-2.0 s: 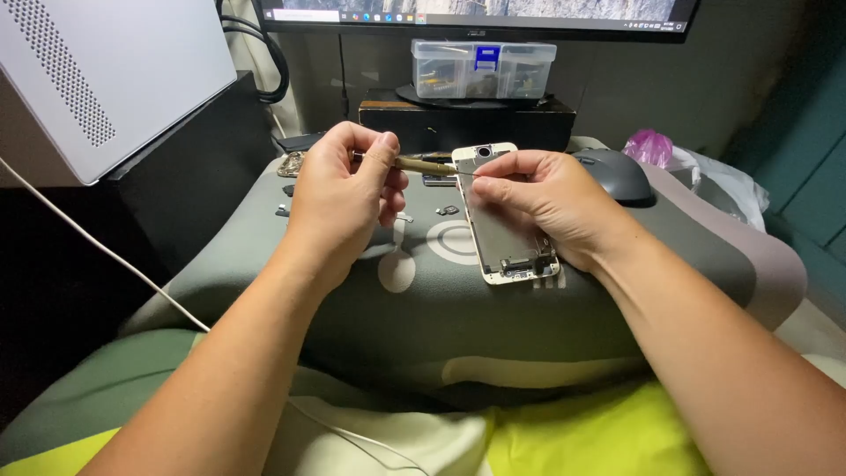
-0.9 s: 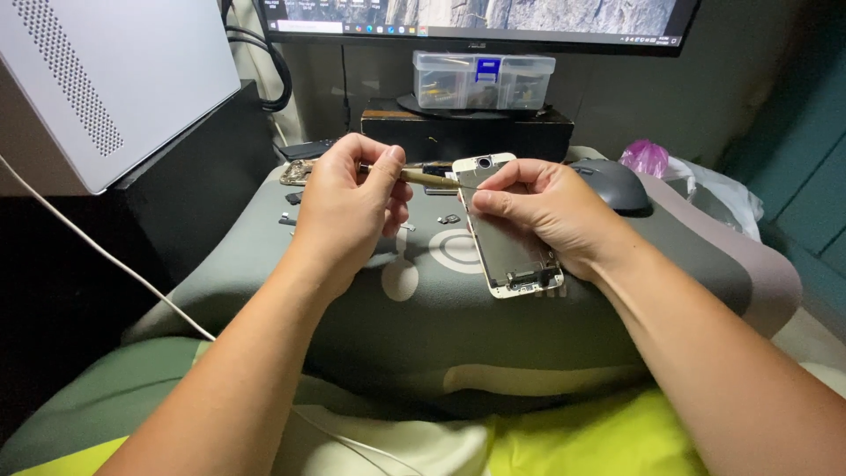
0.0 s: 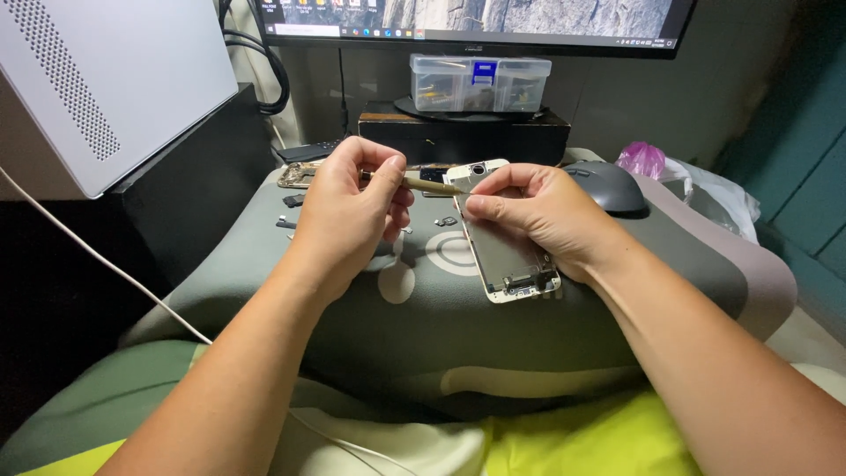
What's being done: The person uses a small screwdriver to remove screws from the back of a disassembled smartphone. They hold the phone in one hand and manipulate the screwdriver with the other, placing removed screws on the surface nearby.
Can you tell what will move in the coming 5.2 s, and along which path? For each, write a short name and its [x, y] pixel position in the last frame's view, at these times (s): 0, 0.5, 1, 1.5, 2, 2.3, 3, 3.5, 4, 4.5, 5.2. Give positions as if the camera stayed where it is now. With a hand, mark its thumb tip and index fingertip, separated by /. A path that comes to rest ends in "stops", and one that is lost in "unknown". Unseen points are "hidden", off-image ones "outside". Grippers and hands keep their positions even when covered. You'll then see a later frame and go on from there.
gold precision screwdriver: [414, 184] [402, 169] [414, 179] [419, 183] [423, 185] [423, 188] [425, 190] [429, 191] [388, 159] [355, 232] [342, 232]
white smartphone screen assembly with metal backplate: [504, 231] [520, 213] [524, 208] [523, 210] [523, 211] [522, 212] [520, 212] [522, 212] [539, 202] [513, 190] [480, 158]
left hand: [398, 164]/[408, 165] [372, 148]/[384, 142] [390, 153]/[403, 142] [400, 158]/[410, 146] [407, 163]/[415, 149] [408, 160]/[421, 152] [420, 178]/[424, 149] [425, 174]/[427, 154] [372, 137]/[357, 123] [383, 182]/[408, 156] [352, 126]/[387, 161]
right hand: [469, 204]/[473, 196] [493, 185]/[505, 143] [502, 181]/[509, 149] [500, 184]/[509, 151] [501, 185]/[512, 153] [498, 187]/[512, 152] [495, 189]/[510, 152] [496, 188]/[511, 152] [529, 165]/[531, 145] [539, 158]/[540, 139] [515, 174]/[499, 148]

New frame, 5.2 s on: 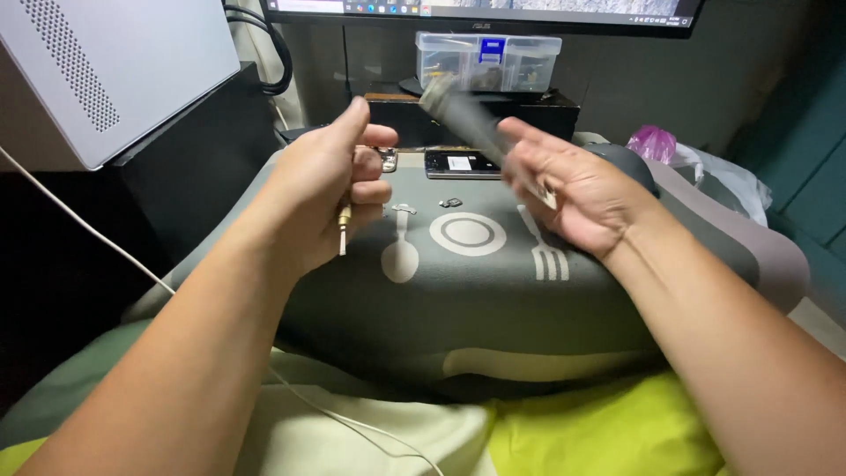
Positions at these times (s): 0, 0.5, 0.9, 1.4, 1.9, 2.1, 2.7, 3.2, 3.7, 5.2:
gold precision screwdriver: [345, 209] hidden hidden hidden [433, 275] stops
white smartphone screen assembly with metal backplate: [486, 136] [524, 147] [517, 148] [511, 150] [525, 145] [524, 144] [526, 143] [528, 143] [526, 144] [521, 146]
small dark home button part: [451, 202] hidden hidden hidden hidden hidden [493, 198] [492, 195] [491, 199] [491, 207]
left hand: [356, 98]/[391, 136] [436, 194]/[427, 186] [441, 187]/[439, 182] [488, 191]/[495, 181] [501, 200]/[501, 222] [494, 199]/[494, 217] [475, 196]/[465, 201] [475, 190]/[468, 193] [473, 193]/[471, 200] [474, 194]/[468, 214]
right hand: [523, 152]/[506, 127] [521, 146]/[524, 137] [517, 152]/[505, 128] [518, 159]/[507, 134] [496, 154]/[518, 133] [508, 159]/[502, 108] [522, 159]/[491, 126] [522, 159]/[490, 130] [524, 161]/[492, 129] [518, 166]/[484, 130]

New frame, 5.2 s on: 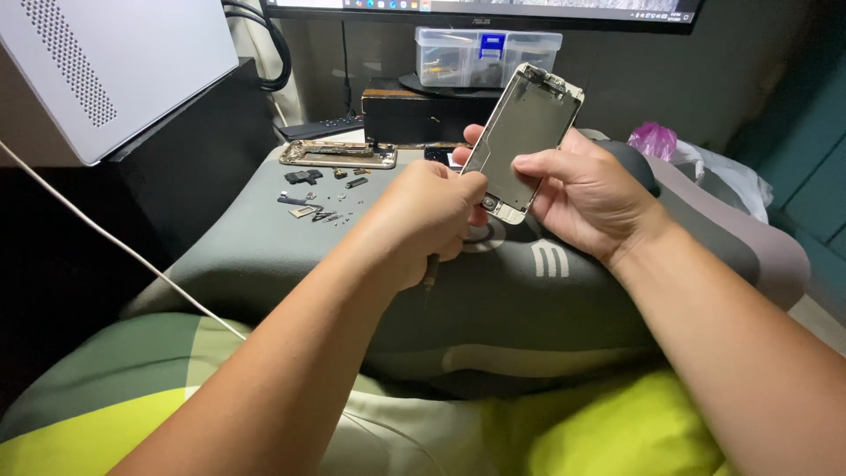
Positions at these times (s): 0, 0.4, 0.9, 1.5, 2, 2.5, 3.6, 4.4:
gold precision screwdriver: [431, 270] [431, 243] [431, 211] [430, 174] hidden hidden hidden hidden
white smartphone screen assembly with metal backplate: [521, 143] [518, 152] [517, 154] [500, 140] [497, 140] [497, 138] [492, 141] [496, 132]
small dark home button part: [490, 204] [502, 184] [518, 194] [487, 188] hidden hidden hidden hidden
small silver metal bracket: hidden [404, 205] [407, 205] [446, 198] [484, 191] stops
left hand: [473, 191]/[467, 211] [395, 161]/[395, 180] [387, 197]/[401, 206] [466, 163]/[469, 168] [472, 172]/[478, 181] [470, 177]/[475, 186] [470, 179]/[470, 180] [472, 177]/[458, 165]
right hand: [517, 163]/[483, 127] [524, 156]/[491, 147] [526, 139]/[482, 131] [500, 186]/[481, 129] [506, 193]/[477, 133] [502, 197]/[475, 135] [495, 190]/[474, 142] [485, 190]/[475, 138]

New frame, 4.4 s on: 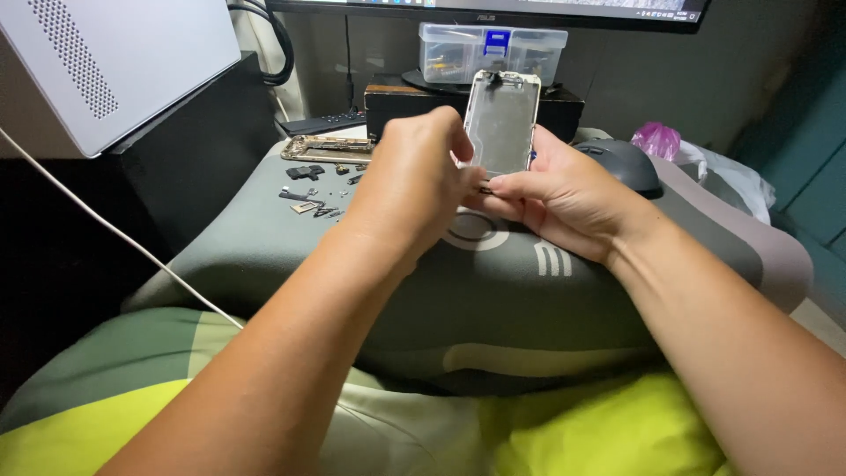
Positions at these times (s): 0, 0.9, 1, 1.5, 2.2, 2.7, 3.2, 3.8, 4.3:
gold precision screwdriver: hidden [330, 124] [318, 128] [334, 144] [381, 158] [389, 166] stops
left hand: [475, 174]/[462, 162] [326, 99]/[349, 124] [331, 125]/[323, 113] [347, 147]/[315, 105] [395, 156]/[361, 117] [401, 166]/[371, 123] [398, 168]/[374, 124] [405, 164]/[373, 119] [405, 162]/[374, 122]
right hand: [489, 187]/[479, 135] [501, 183]/[489, 135] [501, 182]/[489, 138] [502, 184]/[488, 135] [500, 182]/[500, 138] [499, 183]/[494, 136] [499, 181]/[500, 137] [498, 183]/[497, 135] [500, 184]/[492, 133]

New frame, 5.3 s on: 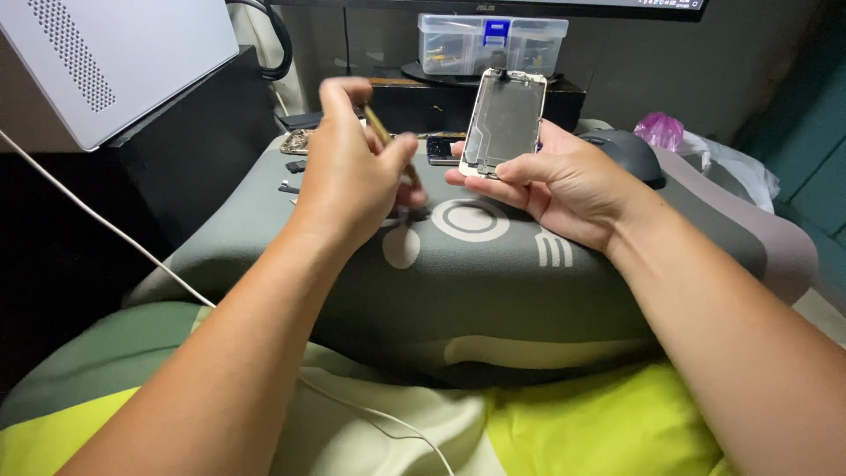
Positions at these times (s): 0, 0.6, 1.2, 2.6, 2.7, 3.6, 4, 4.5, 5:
gold precision screwdriver: [389, 141] [444, 102] [457, 99] [412, 109] stops
left hand: [411, 133]/[375, 96] [468, 111]/[428, 30] [473, 122]/[453, 35] [436, 90]/[384, 50] [435, 91]/[386, 54] [415, 112]/[377, 63] stops

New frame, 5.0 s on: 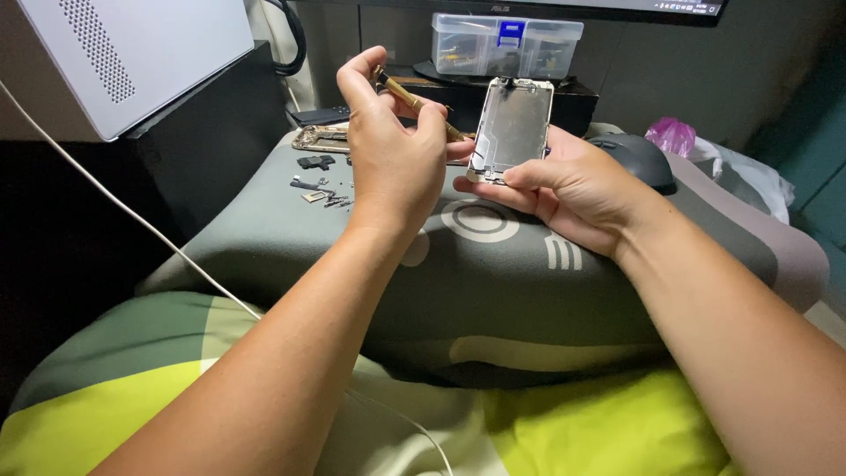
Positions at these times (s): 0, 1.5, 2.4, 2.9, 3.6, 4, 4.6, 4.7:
gold precision screwdriver: [424, 110] [442, 116] [491, 112] [461, 116] [471, 138] stops
left hand: [428, 108]/[390, 60] [453, 117]/[419, 60] [493, 102]/[500, 34] [444, 93]/[424, 40] [450, 125]/[431, 100] [445, 124]/[424, 105] stops

